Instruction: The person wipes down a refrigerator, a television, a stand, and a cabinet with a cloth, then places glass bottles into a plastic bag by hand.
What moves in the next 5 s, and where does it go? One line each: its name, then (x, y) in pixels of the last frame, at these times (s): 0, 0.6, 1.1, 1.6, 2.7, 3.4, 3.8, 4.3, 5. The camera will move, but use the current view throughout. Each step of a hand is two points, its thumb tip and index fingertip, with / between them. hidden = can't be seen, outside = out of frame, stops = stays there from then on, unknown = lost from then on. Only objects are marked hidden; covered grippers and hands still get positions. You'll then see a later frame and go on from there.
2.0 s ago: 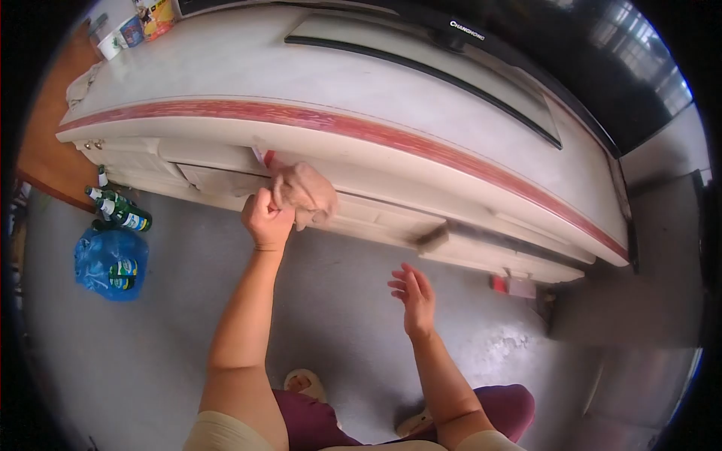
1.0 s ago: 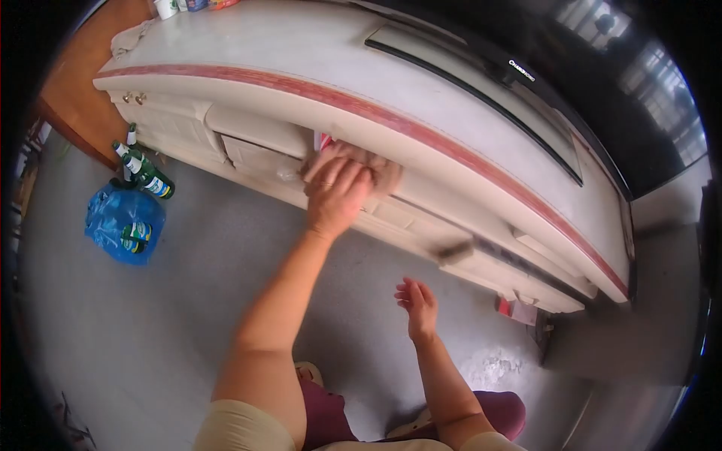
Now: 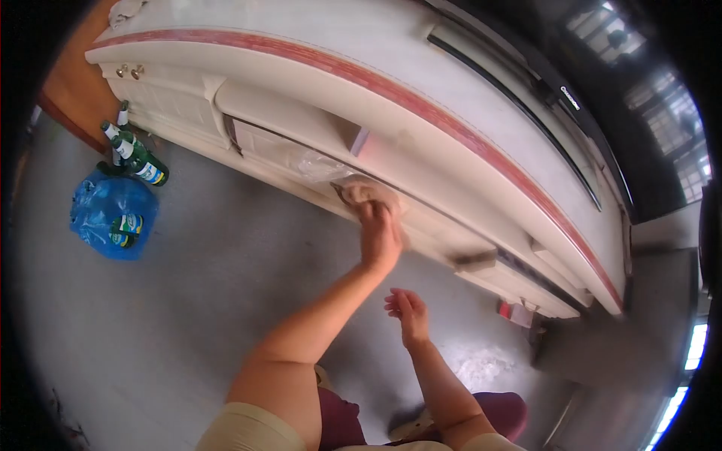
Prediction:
brownish-pink cleaning cloth: (370, 197) (372, 196) (416, 218) (464, 241) (464, 245) (429, 249) (458, 253) (444, 242) (390, 232)
left hand: (392, 217)/(383, 193) (385, 200)/(378, 183) (422, 216)/(418, 207) (479, 258)/(476, 241) (457, 259)/(461, 254) (430, 260)/(432, 255) (450, 260)/(455, 254) (436, 246)/(439, 239) (388, 244)/(391, 237)
right hand: (402, 293)/(392, 291) (434, 308)/(424, 305) (451, 303)/(440, 300) (457, 303)/(446, 300) (495, 286)/(518, 278) (486, 294)/(517, 283) (480, 298)/(508, 284) (467, 301)/(489, 287) (460, 300)/(478, 285)

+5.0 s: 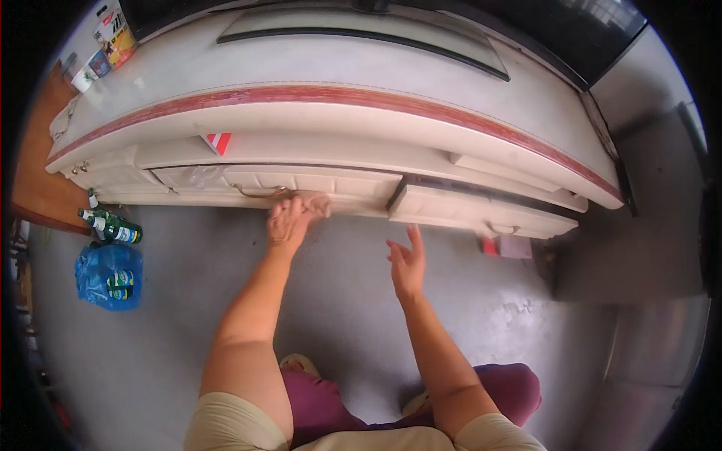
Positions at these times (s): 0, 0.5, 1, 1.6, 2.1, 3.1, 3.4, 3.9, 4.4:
brownish-pink cleaning cloth: (305, 205) (335, 207) (317, 209) (330, 211) (317, 220) (213, 206) (220, 208) (194, 206) (195, 205)
left hand: (306, 217)/(309, 210) (337, 213)/(337, 208) (315, 220)/(316, 213) (338, 220)/(340, 206) (307, 231)/(309, 220) (215, 195)/(207, 195) (231, 201)/(223, 199) (185, 196)/(184, 200) (189, 197)/(185, 202)
right hand: (396, 247)/(415, 225) (398, 257)/(415, 237) (388, 257)/(403, 238) (372, 253)/(386, 232) (372, 253)/(385, 232) (354, 267)/(359, 245) (345, 277)/(346, 256) (346, 289)/(342, 276) (353, 299)/(347, 287)

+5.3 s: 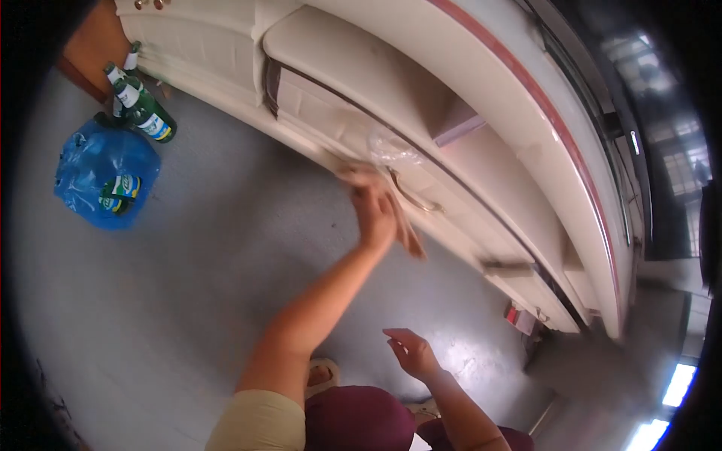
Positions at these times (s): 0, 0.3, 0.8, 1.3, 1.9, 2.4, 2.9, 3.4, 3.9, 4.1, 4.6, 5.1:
brownish-pink cleaning cloth: (381, 197) (327, 146) (358, 131) (363, 127) (356, 84) (331, 56) (319, 64) (286, 37) (272, 39) (273, 49) (260, 43) (208, 10)
left hand: (380, 193)/(378, 182) (347, 148)/(338, 133) (384, 150)/(377, 121) (389, 139)/(377, 127) (367, 106)/(375, 92) (335, 83)/(341, 70) (276, 89)/(293, 57) (263, 75)/(266, 38) (244, 82)/(251, 53) (276, 84)/(276, 87) (246, 56)/(256, 70) (194, 22)/(204, 25)
right hand: (393, 342)/(387, 331) (410, 346)/(407, 336) (406, 350)/(400, 341) (405, 358)/(400, 348) (398, 353)/(393, 343) (395, 326)/(397, 298) (306, 88)/(327, 45) (285, 68)/(295, 31) (277, 58)/(284, 29) (287, 70)/(293, 30) (255, 52)/(267, 33) (202, 36)/(203, 12)

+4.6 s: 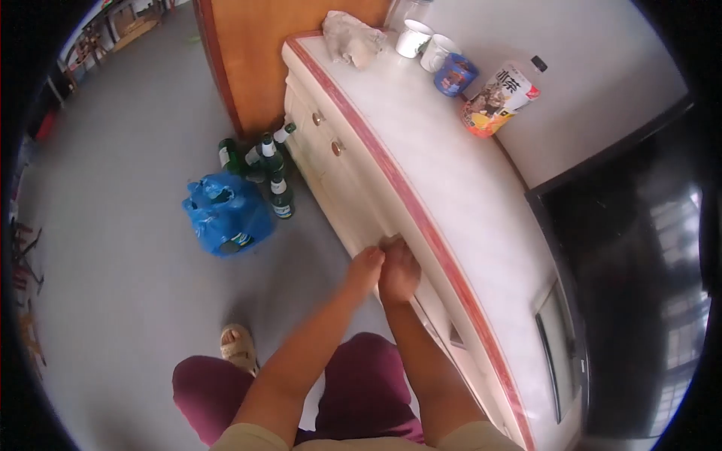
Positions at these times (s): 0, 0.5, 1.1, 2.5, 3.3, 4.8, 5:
brownish-pink cleaning cloth: (391, 246) (371, 197) (350, 167) (325, 135) (339, 154) (318, 154) (305, 133)
left hand: (380, 250)/(380, 255) (359, 198)/(363, 202) (332, 177)/(333, 175) (331, 156)/(339, 146) (306, 183)/(311, 175) (308, 160)/(316, 157) (312, 147)/(303, 137)
right hand: (387, 250)/(398, 240) (361, 216)/(368, 196) (342, 187)/(347, 165) (332, 157)/(330, 132) (326, 187)/(323, 169) (303, 187)/(303, 160) (304, 165)/(290, 140)

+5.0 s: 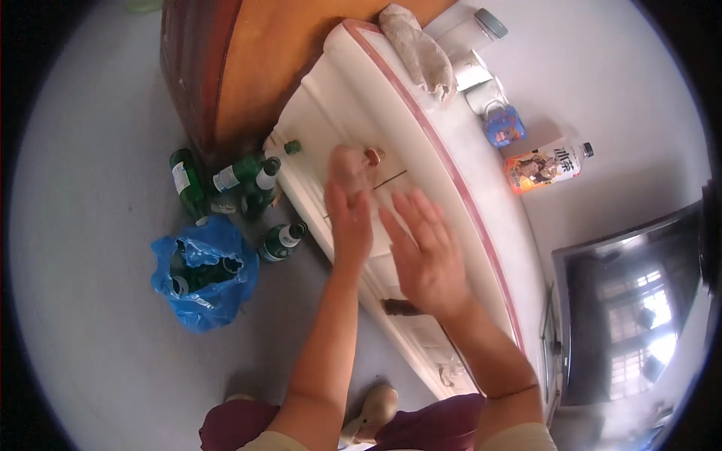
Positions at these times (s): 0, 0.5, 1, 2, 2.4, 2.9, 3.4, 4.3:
brownish-pink cleaning cloth: (351, 171) (350, 143) (331, 103) (349, 104) (349, 27) (327, 34) (346, 136) (339, 226)
left hand: (367, 195)/(340, 173) (359, 160)/(358, 138) (322, 110)/(324, 104) (333, 86)/(335, 84) (359, 50)/(355, 31) (338, 50)/(330, 36) (353, 145)/(353, 135) (348, 250)/(347, 222)
right hand: (404, 244)/(392, 208) (402, 187)/(389, 136) (406, 191)/(386, 132) (403, 144)/(387, 112) (418, 133)/(405, 75) (425, 133)/(412, 75) (422, 131)/(412, 80) (347, 322)/(350, 299)

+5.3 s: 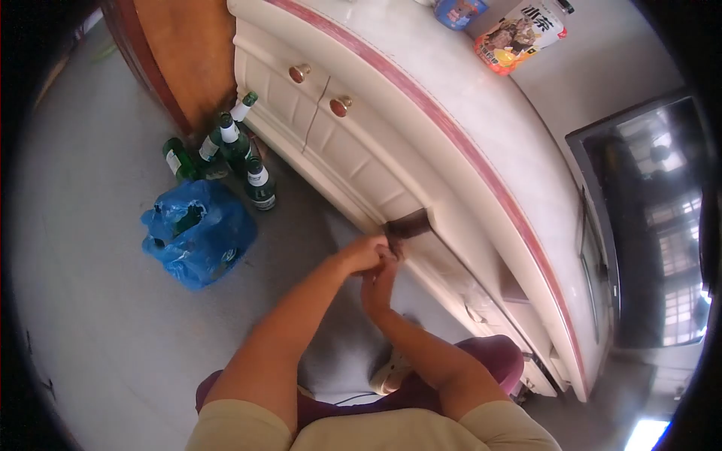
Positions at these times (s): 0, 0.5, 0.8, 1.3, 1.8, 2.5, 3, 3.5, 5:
brownish-pink cleaning cloth: (389, 250) (332, 256) (311, 255) (298, 249) (268, 249) stops
blue plastic bag of bottles: (199, 233) (199, 233) (199, 233) (199, 233) (199, 233) (182, 234) (186, 229) (184, 231) (171, 233)
green glass beer bottle: (261, 187) (261, 187) (261, 187) (261, 187) (261, 187) (261, 187) (261, 187) (248, 186) (134, 222)
left hand: (387, 257)/(390, 247) (340, 233)/(328, 227) (286, 203)/(280, 192) (150, 202)/(149, 195) (167, 219)/(164, 191) (154, 218)/(160, 197) (162, 225)/(162, 192) (162, 219)/(149, 206) (159, 255)/(153, 210)
right hand: (366, 268)/(378, 254) (320, 251)/(333, 234) (310, 254)/(315, 239) (298, 237)/(297, 226) (178, 213)/(173, 183) (179, 209)/(168, 187) (188, 218)/(171, 179) (260, 178)/(261, 170) (138, 229)/(134, 211)

